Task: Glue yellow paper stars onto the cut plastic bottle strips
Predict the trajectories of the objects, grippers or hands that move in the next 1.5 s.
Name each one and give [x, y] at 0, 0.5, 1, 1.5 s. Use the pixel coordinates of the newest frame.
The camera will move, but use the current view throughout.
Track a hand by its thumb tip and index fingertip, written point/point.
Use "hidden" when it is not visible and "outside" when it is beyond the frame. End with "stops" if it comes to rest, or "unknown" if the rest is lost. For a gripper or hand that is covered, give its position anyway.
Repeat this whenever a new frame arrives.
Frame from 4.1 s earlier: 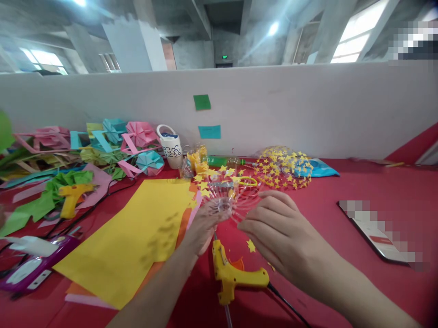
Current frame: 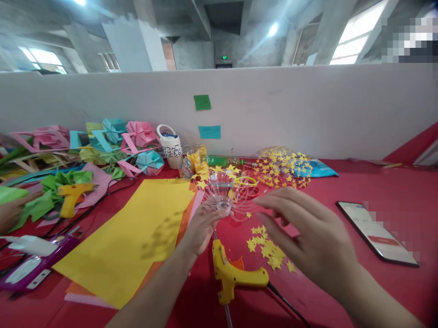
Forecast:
cut clear plastic bottle with yellow stars: [223, 193] [229, 198] stops
left hand: [230, 212]/[229, 201] [234, 217]/[234, 204] [237, 221]/[234, 213] [238, 220]/[236, 207]
right hand: [265, 215]/[255, 203] [262, 210]/[257, 216] [266, 211]/[258, 216] [258, 214]/[252, 203]

